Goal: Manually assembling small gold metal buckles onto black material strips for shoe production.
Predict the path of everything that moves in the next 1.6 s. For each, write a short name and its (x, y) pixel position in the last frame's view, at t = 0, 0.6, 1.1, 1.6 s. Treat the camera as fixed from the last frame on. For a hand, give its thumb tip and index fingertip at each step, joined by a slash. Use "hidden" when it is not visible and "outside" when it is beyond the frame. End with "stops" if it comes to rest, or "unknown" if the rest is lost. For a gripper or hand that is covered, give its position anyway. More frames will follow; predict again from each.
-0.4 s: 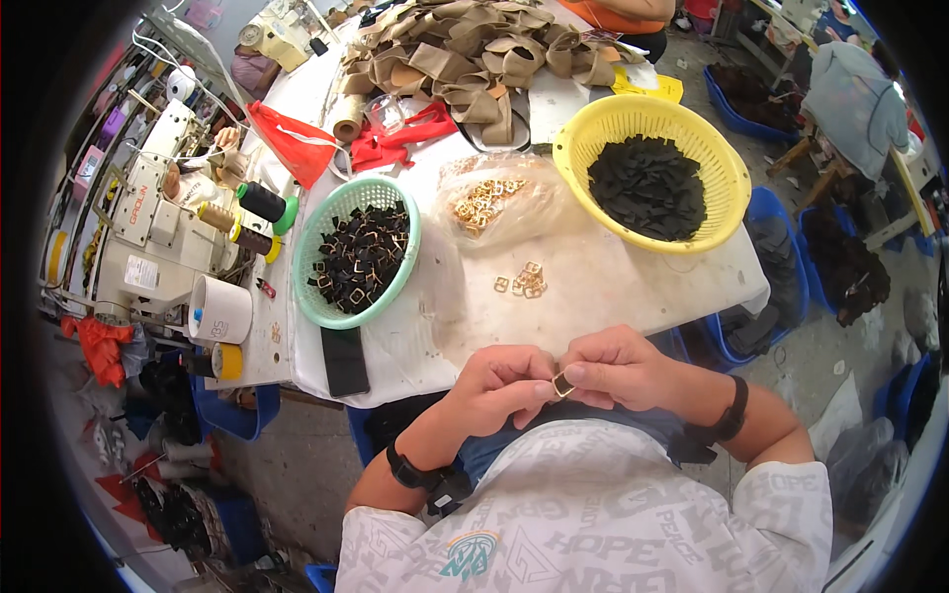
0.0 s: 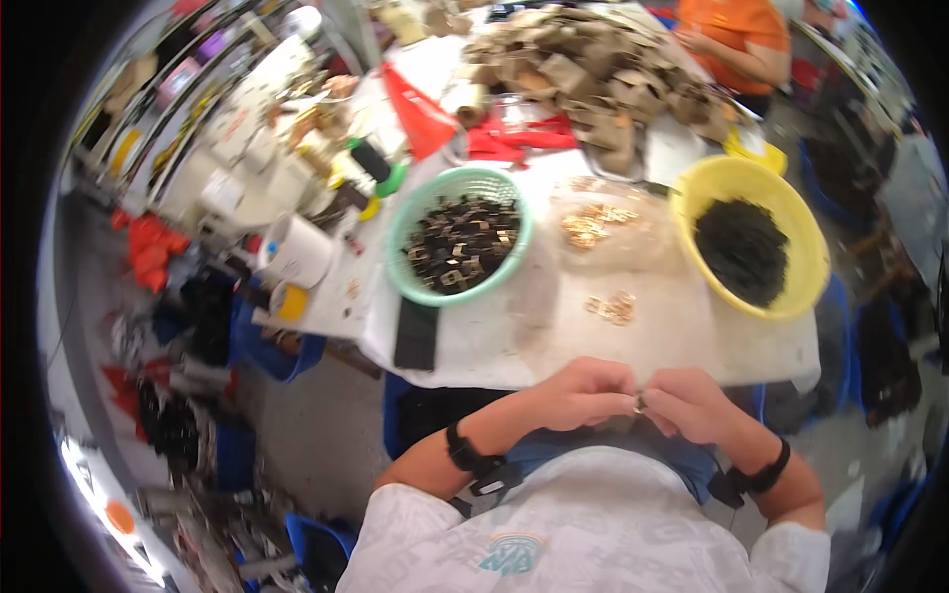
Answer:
left hand: (631, 404)/(626, 412) (614, 368)/(609, 375) (436, 238)/(426, 229) (416, 335)/(403, 325)
right hand: (644, 397)/(655, 418) (620, 361)/(631, 380) (672, 316)/(683, 328) (677, 316)/(691, 332)

